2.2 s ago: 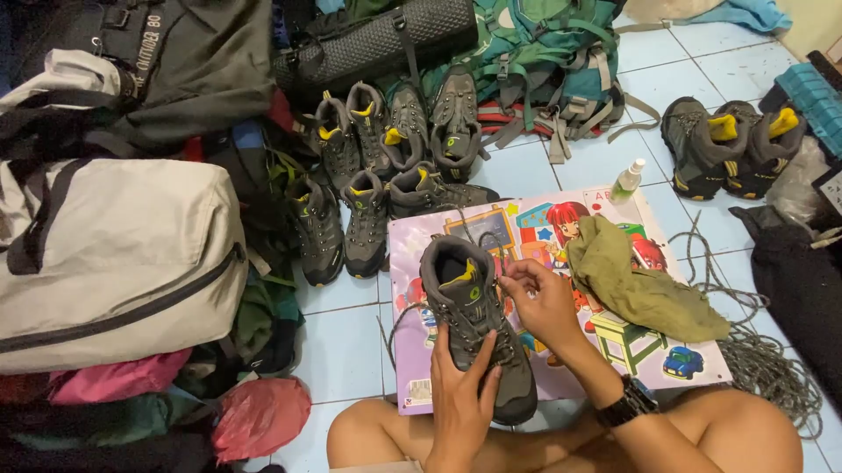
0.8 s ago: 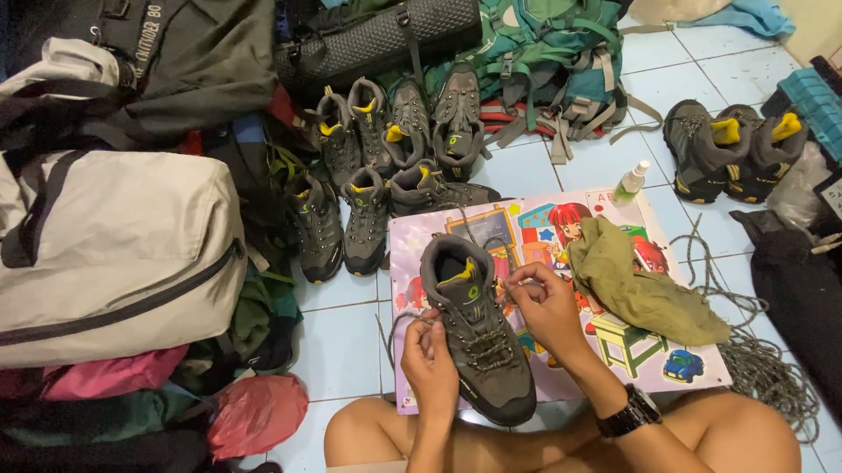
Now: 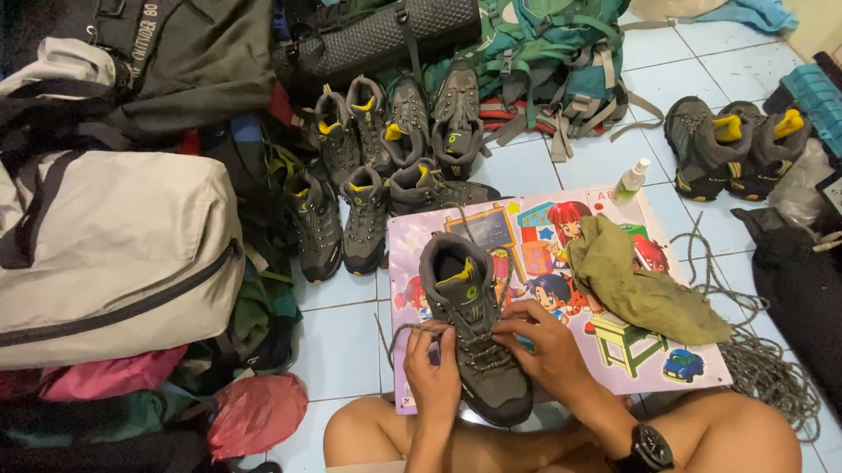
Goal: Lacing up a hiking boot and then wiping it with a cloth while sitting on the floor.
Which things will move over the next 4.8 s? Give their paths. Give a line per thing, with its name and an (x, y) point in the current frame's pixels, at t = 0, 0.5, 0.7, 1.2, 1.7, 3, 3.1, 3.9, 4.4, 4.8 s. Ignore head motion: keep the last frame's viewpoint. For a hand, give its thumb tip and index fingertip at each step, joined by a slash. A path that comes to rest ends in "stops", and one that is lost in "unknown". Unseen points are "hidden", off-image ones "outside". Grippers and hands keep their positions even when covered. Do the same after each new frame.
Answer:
grey speckled bootlace: (479, 342) (479, 343) (478, 344) (488, 329) (492, 319) (483, 342) (482, 344) (427, 368) (363, 358) (392, 361)
left hand: (448, 331)/(453, 332) (439, 331)/(444, 330) (442, 332)/(444, 330) (499, 340)/(494, 333) (499, 330)/(499, 332) (362, 349)/(381, 360) (362, 375)/(378, 368) (308, 315)/(318, 313) (27, 457)/(75, 425) (297, 350)/(312, 330)
right hand: (497, 337)/(494, 330) (498, 335)/(496, 332) (498, 335)/(500, 326) (499, 294)/(498, 291) (494, 293)/(497, 292) (516, 283)/(502, 282) (503, 304)/(490, 301) (482, 388)/(477, 377) (463, 383)/(458, 369) (453, 387)/(439, 367)

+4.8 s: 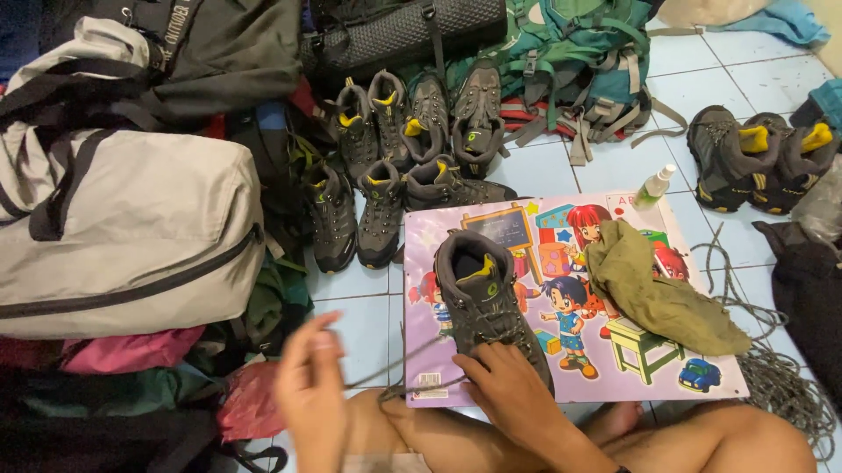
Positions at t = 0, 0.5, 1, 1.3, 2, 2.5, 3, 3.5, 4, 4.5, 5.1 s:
grey speckled bootlace: (414, 352) (459, 341) (466, 342) (475, 342) (480, 342) (481, 341) (480, 340) (480, 339) (481, 339) (450, 303) (440, 300)
left hand: (322, 335)/(336, 317) (450, 333)/(457, 318) (461, 335)/(466, 329) (465, 334)/(469, 331) (467, 337)/(472, 335) (470, 331)/(467, 326) (472, 331)/(462, 323) (473, 333)/(456, 317) (472, 322)/(473, 321) (294, 257)/(296, 264) (312, 219)/(236, 188)
right hand: (469, 382)/(457, 362) (475, 364)/(479, 361) (486, 363)/(480, 356) (495, 362)/(489, 357) (497, 357)/(493, 358) (492, 358)/(493, 360) (490, 358)/(493, 360) (490, 360)/(491, 361) (489, 361)/(491, 360) (501, 363)/(516, 323) (493, 360)/(495, 343)

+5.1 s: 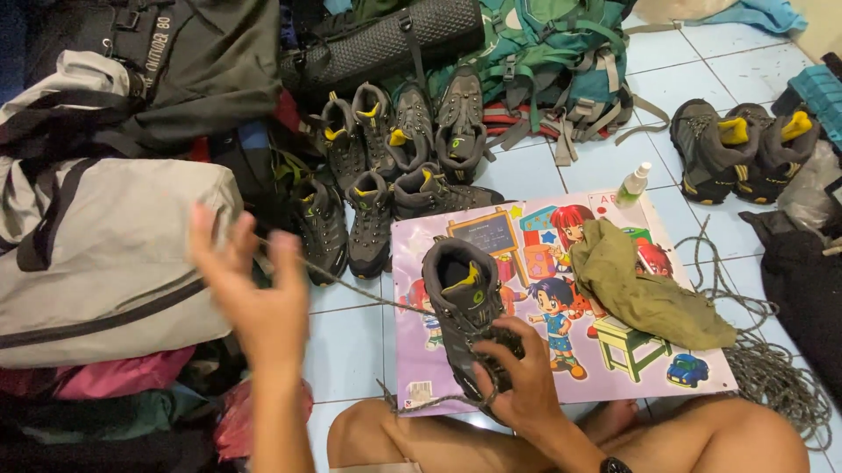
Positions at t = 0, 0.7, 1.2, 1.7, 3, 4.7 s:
grey hiking boot: (472, 325) (480, 331) (480, 331) (480, 331) (475, 329) (495, 344)
grey speckled bootlace: (414, 309) (503, 356) (507, 348) (500, 338) (486, 341) (510, 338)
left hand: (282, 236)/(204, 211) (412, 300)/(426, 310) (405, 302)/(416, 315) (407, 314)/(412, 315) (515, 366)/(435, 317) (537, 402)/(460, 327)
right hand: (477, 364)/(478, 347) (798, 437)/(755, 459) unknown

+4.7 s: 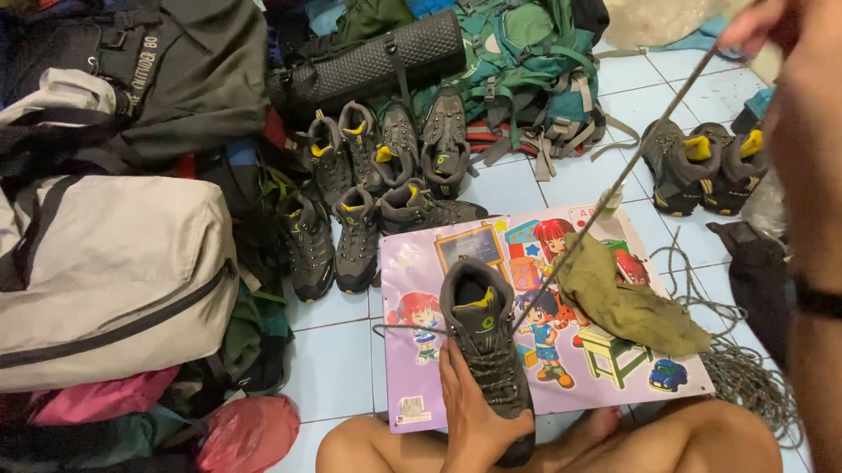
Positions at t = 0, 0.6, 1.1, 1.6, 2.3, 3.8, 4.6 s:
grey speckled bootlace: (500, 348) (500, 353) (500, 359) (493, 364) (493, 372) stops
left hand: (528, 412)/(450, 340) (530, 415)/(453, 341) (425, 326)/(434, 326) (230, 291)/(250, 283) (443, 358)/(462, 334) (469, 357)/(474, 351) (475, 354)/(480, 348)

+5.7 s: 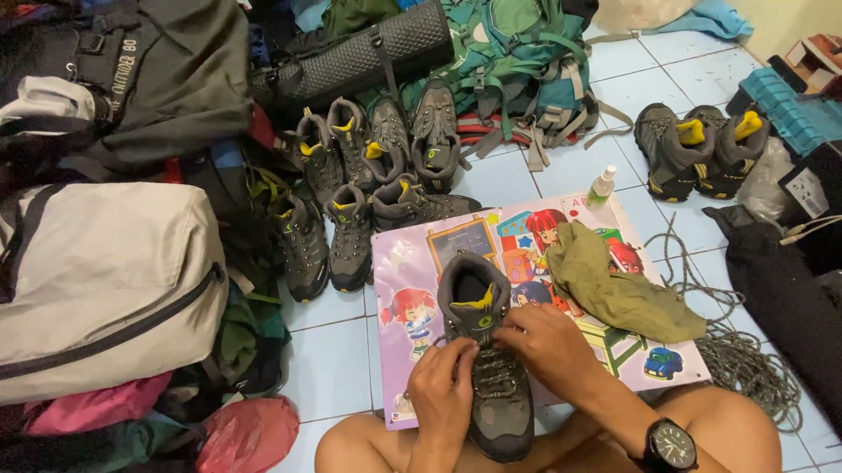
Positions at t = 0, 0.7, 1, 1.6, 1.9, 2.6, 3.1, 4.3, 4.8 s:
left hand: (471, 347)/(470, 343) (469, 347)/(468, 344) (470, 347)/(471, 342) (475, 346)/(466, 360) (420, 335)/(425, 332) (132, 377)/(129, 373) (268, 367)/(256, 361) (228, 357)/(247, 360) (307, 349)/(317, 358)
right hand: (505, 340)/(499, 338) (495, 339)/(494, 338) (497, 340)/(498, 341) (502, 346)/(497, 340) (536, 336)/(531, 323) (775, 299)/(771, 291) (725, 302)/(758, 282) (722, 253)/(694, 253) (657, 264)/(642, 285)

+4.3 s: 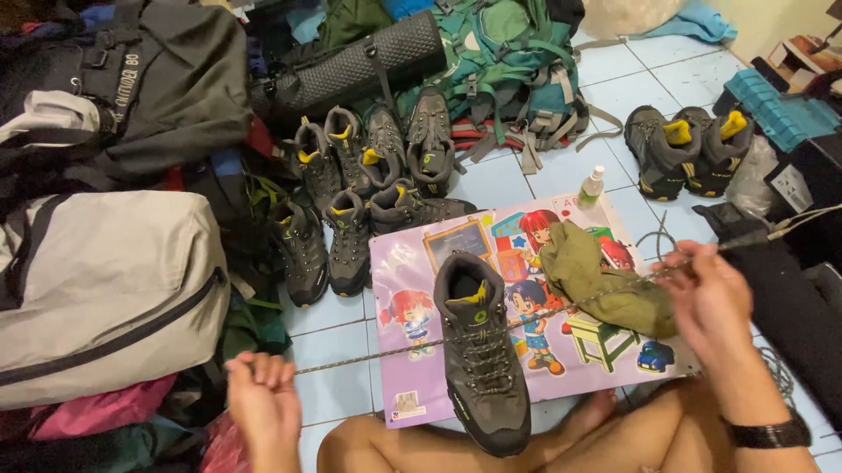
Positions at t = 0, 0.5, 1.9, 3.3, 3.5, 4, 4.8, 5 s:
left hand: (231, 358)/(249, 361) (308, 348)/(318, 357) (444, 336)/(446, 331) (446, 325)/(444, 320) (444, 325)/(445, 322) (440, 325)/(438, 315) (311, 259)/(311, 263) (161, 227)/(158, 232)
right hand: (707, 247)/(681, 248) (645, 258)/(630, 279) (509, 318)/(508, 314) (506, 308)/(505, 309) (506, 306)/(505, 310) (508, 290)/(506, 293) (531, 251)/(526, 254) (575, 180)/(573, 188)

